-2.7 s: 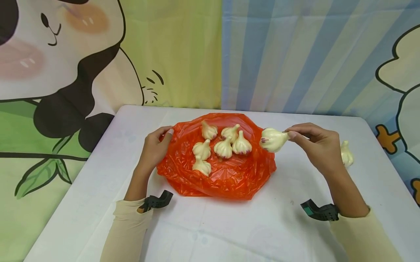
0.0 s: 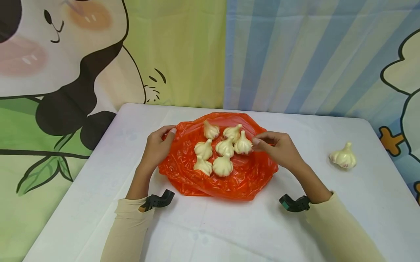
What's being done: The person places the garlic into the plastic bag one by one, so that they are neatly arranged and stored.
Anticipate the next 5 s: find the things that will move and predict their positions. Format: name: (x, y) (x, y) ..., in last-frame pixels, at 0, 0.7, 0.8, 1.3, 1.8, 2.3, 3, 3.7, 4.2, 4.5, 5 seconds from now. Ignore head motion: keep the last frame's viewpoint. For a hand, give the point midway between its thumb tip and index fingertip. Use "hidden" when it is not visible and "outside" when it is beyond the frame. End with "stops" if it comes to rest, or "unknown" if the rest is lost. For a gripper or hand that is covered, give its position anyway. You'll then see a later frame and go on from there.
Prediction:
white garlic bulb: (344, 158) (344, 158) (344, 158) (344, 158) (344, 158) (344, 158) (343, 158) (344, 159) (335, 156) (327, 152) (320, 147)
right hand: (253, 142) (293, 143) (297, 145) (318, 147) (343, 141) (365, 139) (348, 147) (351, 147) (343, 145) (338, 143) (330, 139)

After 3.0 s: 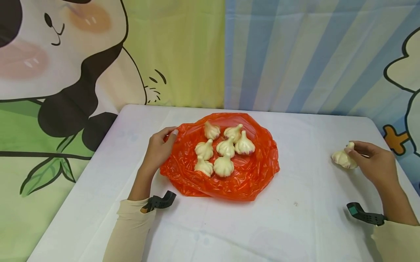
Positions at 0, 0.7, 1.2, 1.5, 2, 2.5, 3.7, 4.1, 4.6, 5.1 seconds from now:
white garlic bulb: (345, 158) (347, 158) (337, 156) (329, 152) (322, 147) (306, 146) (264, 144) (250, 152) (243, 161) (244, 161)
right hand: (350, 146) (354, 146) (346, 145) (340, 142) (332, 138) (317, 137) (269, 133) (253, 141) (245, 152) unknown

